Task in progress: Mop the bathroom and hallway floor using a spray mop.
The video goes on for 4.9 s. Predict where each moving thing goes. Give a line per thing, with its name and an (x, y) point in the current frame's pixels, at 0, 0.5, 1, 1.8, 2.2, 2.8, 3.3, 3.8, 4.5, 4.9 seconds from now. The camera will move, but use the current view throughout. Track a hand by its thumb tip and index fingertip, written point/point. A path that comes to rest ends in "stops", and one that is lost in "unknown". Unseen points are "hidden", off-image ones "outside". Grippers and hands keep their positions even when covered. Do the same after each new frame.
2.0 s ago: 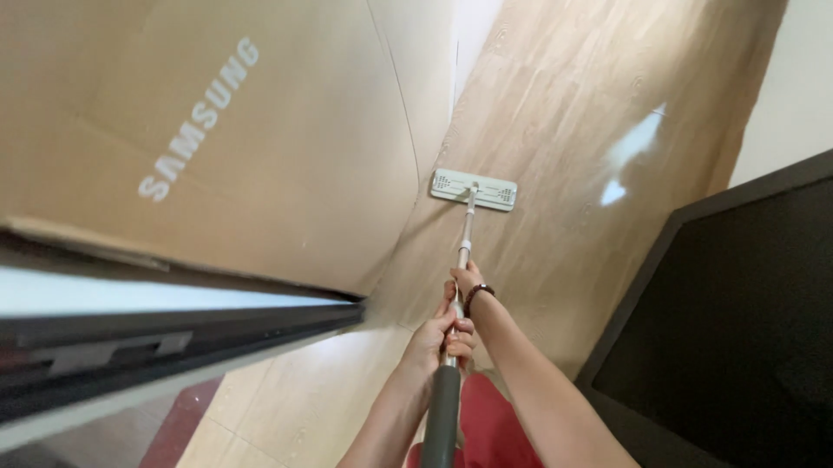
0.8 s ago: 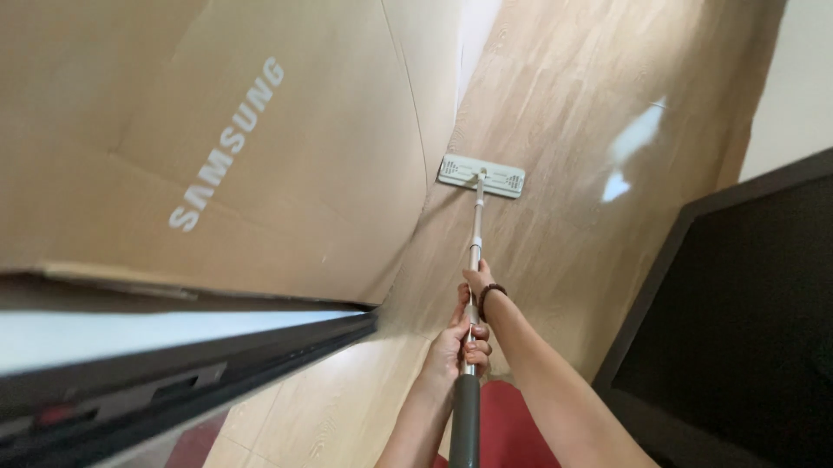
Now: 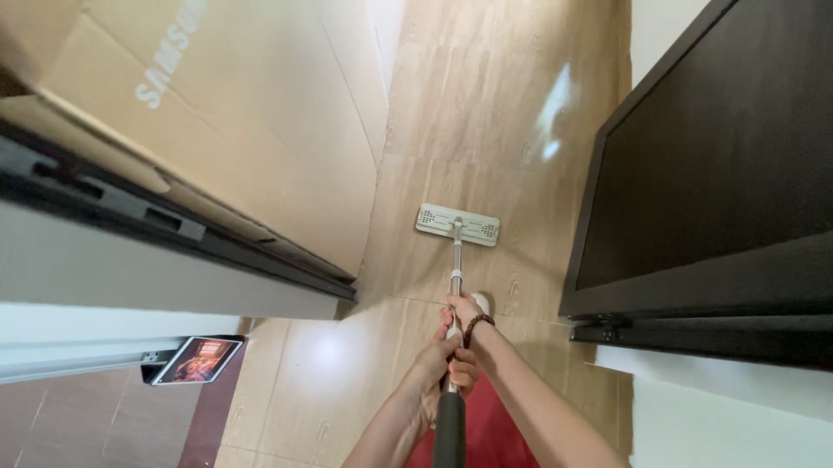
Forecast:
flat mop with metal pole: (457, 274) (487, 188) (512, 151) (535, 290) (544, 279) (571, 174) (553, 183) (479, 273) (416, 302) (401, 233)
left hand: (457, 335)/(456, 322) (488, 237)/(491, 230) (521, 191)/(522, 182) (544, 350)/(542, 345) (561, 334)/(561, 331) (583, 217)/(590, 226) (562, 231)/(561, 218) (494, 336)/(485, 317) (419, 371)/(411, 354) (389, 290)/(386, 270)
right hand: (444, 295)/(450, 296) (474, 222)/(478, 218) (505, 179)/(508, 182) (520, 305)/(524, 312) (530, 300)/(535, 302) (559, 203)/(565, 204) (541, 214)/(548, 212) (468, 297)/(473, 299) (410, 322)/(414, 321) (396, 261)/(402, 255)

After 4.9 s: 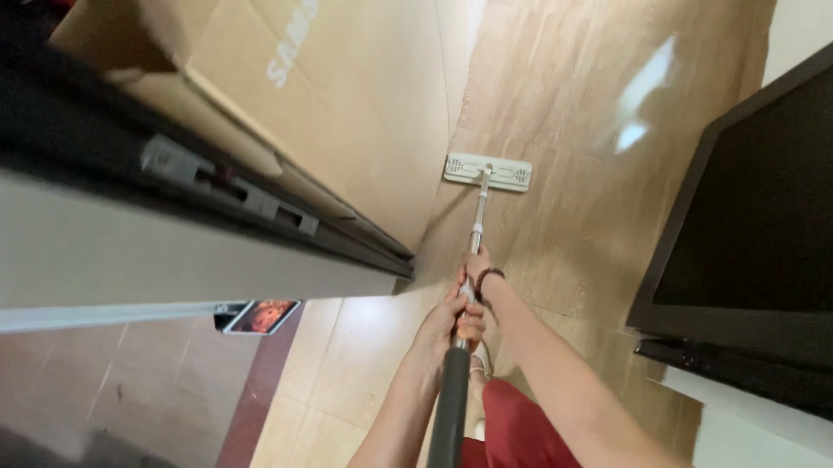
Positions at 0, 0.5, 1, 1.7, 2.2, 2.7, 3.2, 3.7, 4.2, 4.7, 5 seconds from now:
flat mop with metal pole: (478, 229) (482, 213) (461, 325) (428, 424) (480, 291) (512, 260) (510, 408) outside (575, 348) (627, 289) (615, 360)
left hand: (466, 295)/(463, 272) (468, 281)/(468, 261) (444, 420)/(447, 398) outside (459, 379)/(463, 352) (504, 341)/(508, 332) outside outside (569, 454)/(565, 420) (633, 375)/(631, 357) (605, 459)/(607, 454)
right hand: (463, 254)/(470, 247) (467, 241)/(473, 238) (450, 338)/(456, 335) (410, 426)/(416, 418) (464, 310)/(468, 305) (499, 285)/(502, 279) (496, 406)/(500, 411) outside (550, 367)/(559, 351) (606, 306)/(606, 304) (588, 374)/(594, 371)

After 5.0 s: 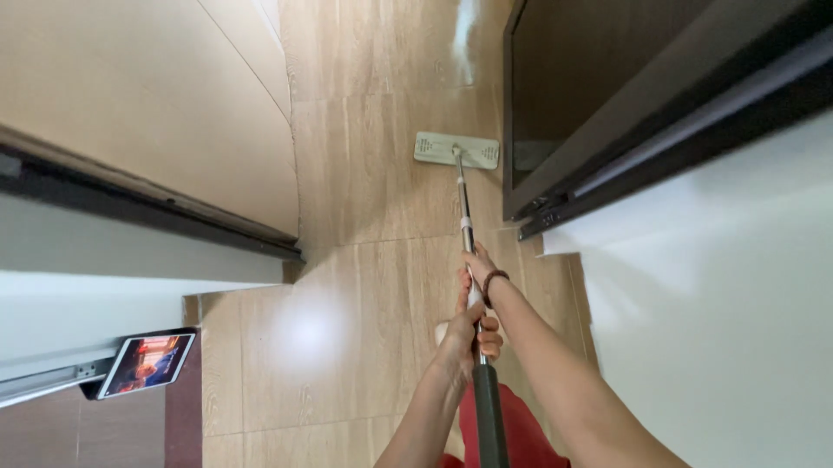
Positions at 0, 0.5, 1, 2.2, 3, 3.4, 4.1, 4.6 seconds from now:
flat mop with metal pole: (467, 224) (462, 355) (475, 348) (371, 386) (342, 292) (351, 378) (339, 434) (320, 420)
left hand: (478, 303)/(478, 298) (459, 453)/(462, 433) (476, 430)/(478, 414) outside/(372, 466) (357, 387)/(345, 363) outside/(350, 462) outside outside
right hand: (461, 252)/(465, 249) (447, 363)/(450, 364) (458, 354)/(463, 353) (369, 402)/(376, 386) (354, 320)/(360, 298) (358, 400)/(368, 371) (339, 450)/(349, 421) (319, 437)/(334, 410)

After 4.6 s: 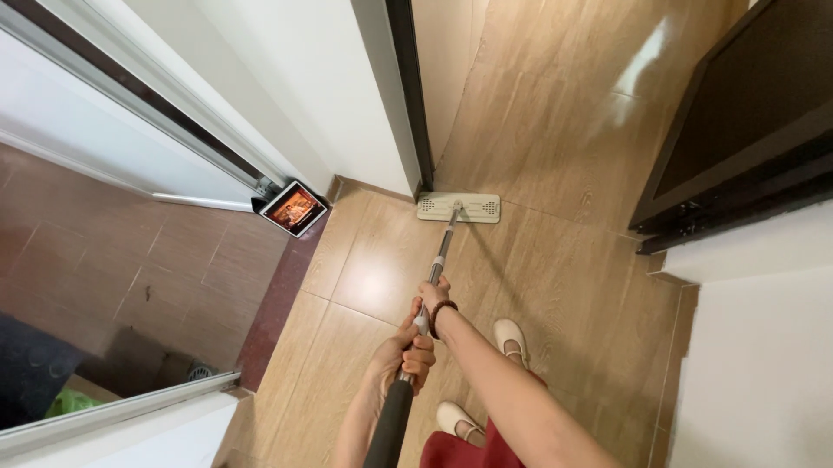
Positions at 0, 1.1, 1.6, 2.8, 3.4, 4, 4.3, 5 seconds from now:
flat mop with metal pole: (439, 261) (550, 272) (611, 176) (592, 306) (606, 283) (633, 279) (653, 267) (573, 282)
left hand: (414, 324)/(416, 302) (537, 340)/(538, 319) (615, 227)/(610, 208) (576, 377)/(577, 354) (593, 341)/(595, 330) (645, 345)/(645, 362) (663, 327)/(666, 345) (573, 344)/(581, 365)
right hand: (421, 286)/(436, 277) (523, 292)/(527, 294) (584, 205)/(591, 201) (556, 320)/(559, 327) (568, 299)/(574, 302) (602, 302)/(614, 311) (629, 294)/(642, 303) (549, 301)/(558, 309)

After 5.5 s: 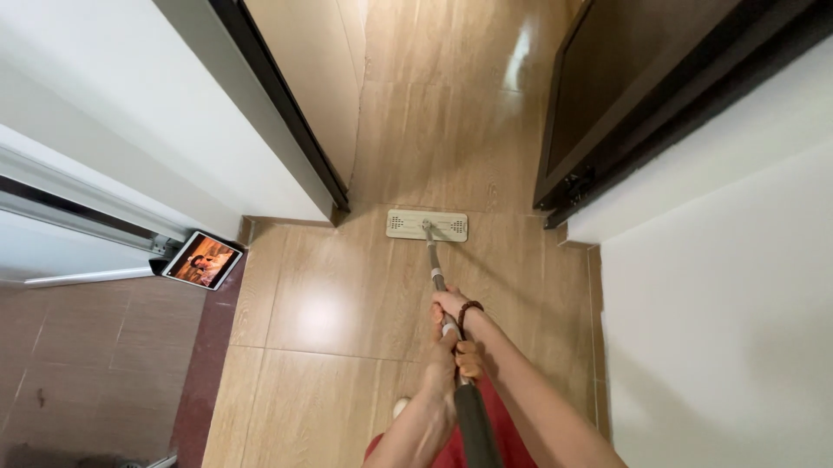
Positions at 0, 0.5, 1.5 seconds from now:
flat mop with metal pole: (436, 273) (425, 194) (482, 225)
left hand: (449, 329)/(459, 346) (434, 247)/(438, 242) (503, 267)/(501, 282)
right hand: (429, 300)/(436, 302) (422, 225)/(423, 220) (469, 249)/(477, 253)

